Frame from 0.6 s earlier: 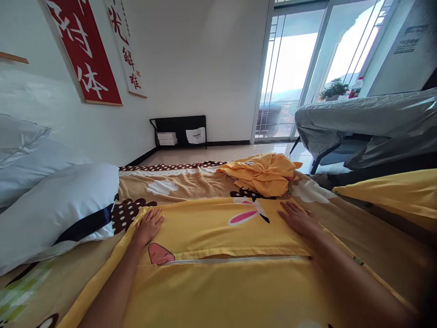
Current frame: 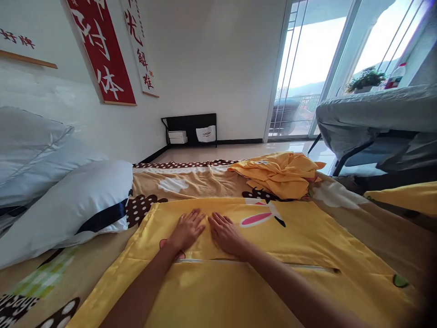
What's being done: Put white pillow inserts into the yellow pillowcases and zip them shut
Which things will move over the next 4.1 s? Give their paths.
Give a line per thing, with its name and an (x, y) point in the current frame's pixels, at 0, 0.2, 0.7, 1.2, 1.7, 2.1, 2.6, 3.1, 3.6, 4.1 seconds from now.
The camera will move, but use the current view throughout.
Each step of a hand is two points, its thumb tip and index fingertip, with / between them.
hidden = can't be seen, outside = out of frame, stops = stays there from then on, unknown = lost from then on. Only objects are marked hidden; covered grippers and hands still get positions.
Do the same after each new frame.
yellow pillowcase with rabbit print: (236, 269) (236, 269) (236, 269) (236, 269) (236, 269) (236, 269) (236, 269) (236, 269) (239, 251) (242, 249)
left hand: (203, 225)/(205, 214) (179, 217)/(178, 208) (161, 212)/(156, 207) (200, 224)/(201, 208) (173, 218)/(170, 209) (161, 218)/(161, 212) (164, 221)/(159, 214) (182, 231)/(182, 221) (242, 272)/(246, 243) (239, 256)/(244, 239)
right hand: (211, 227)/(207, 217) (206, 216)/(206, 206) (232, 206)/(233, 198) (257, 215)/(254, 210) (269, 219)/(267, 208) (310, 229)/(306, 215) (297, 233)/(280, 223) (248, 283)/(237, 276) (250, 281)/(237, 271) (250, 284)/(240, 283)

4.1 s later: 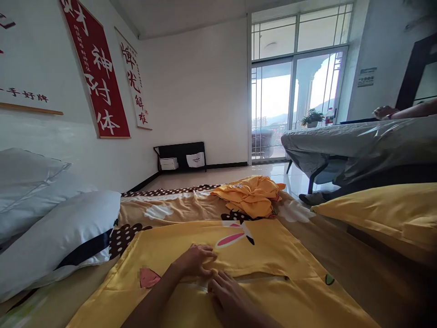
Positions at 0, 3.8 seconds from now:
yellow pillowcase with rabbit print: (217, 270) (135, 311)
white pillow insert with navy stripe: (67, 235) (28, 204)
left hand: (212, 274)/(218, 258) (34, 208)/(57, 195)

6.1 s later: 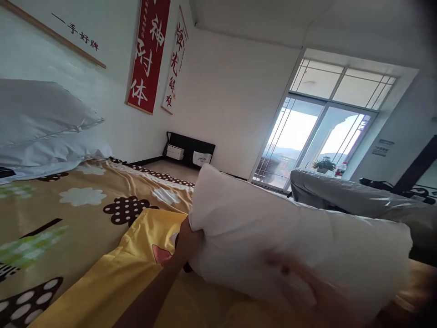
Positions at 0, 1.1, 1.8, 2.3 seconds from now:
white pillow insert with navy stripe: (294, 251) (311, 263) (302, 255) (299, 254)
right hand: (271, 275)/(263, 259) (217, 240)/(215, 246) (213, 237)/(211, 234) (205, 255)/(205, 236)

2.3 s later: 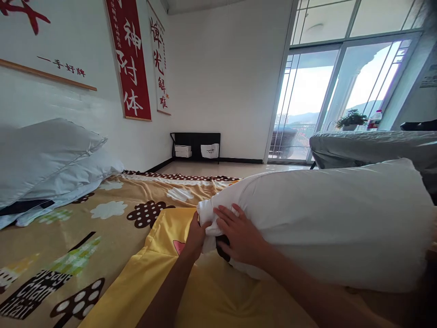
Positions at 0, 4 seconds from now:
yellow pillowcase with rabbit print: (201, 284) (189, 274)
white pillow insert with navy stripe: (318, 226) (324, 265)
left hand: (213, 220)/(208, 209) (189, 259)/(195, 234)
right hand: (218, 242)/(215, 225) (208, 244)/(205, 233)

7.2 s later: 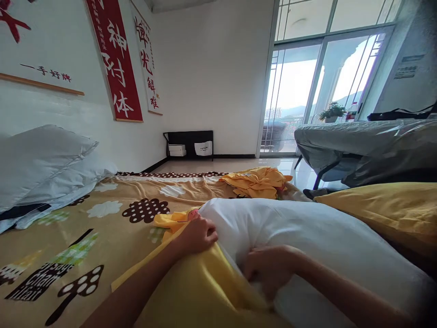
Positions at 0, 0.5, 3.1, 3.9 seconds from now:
yellow pillowcase with rabbit print: (191, 282) (172, 256) (190, 219) (202, 262)
white pillow insert with navy stripe: (311, 255) (297, 244) (322, 233) outside
left hand: (215, 235)/(207, 240) (209, 252)/(206, 256) (227, 243)/(224, 243) (116, 255)/(112, 224)
right hand: (261, 303)/(251, 296) (219, 209)/(224, 202) (272, 199)/(264, 195) (252, 193)/(269, 210)

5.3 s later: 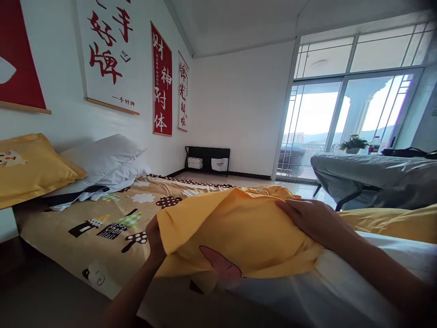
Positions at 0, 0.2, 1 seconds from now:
white pillow insert with navy stripe: (321, 282) (326, 290) (310, 285)
right hand: (278, 202)/(285, 217) (281, 206)/(286, 221) (271, 209)/(273, 223)

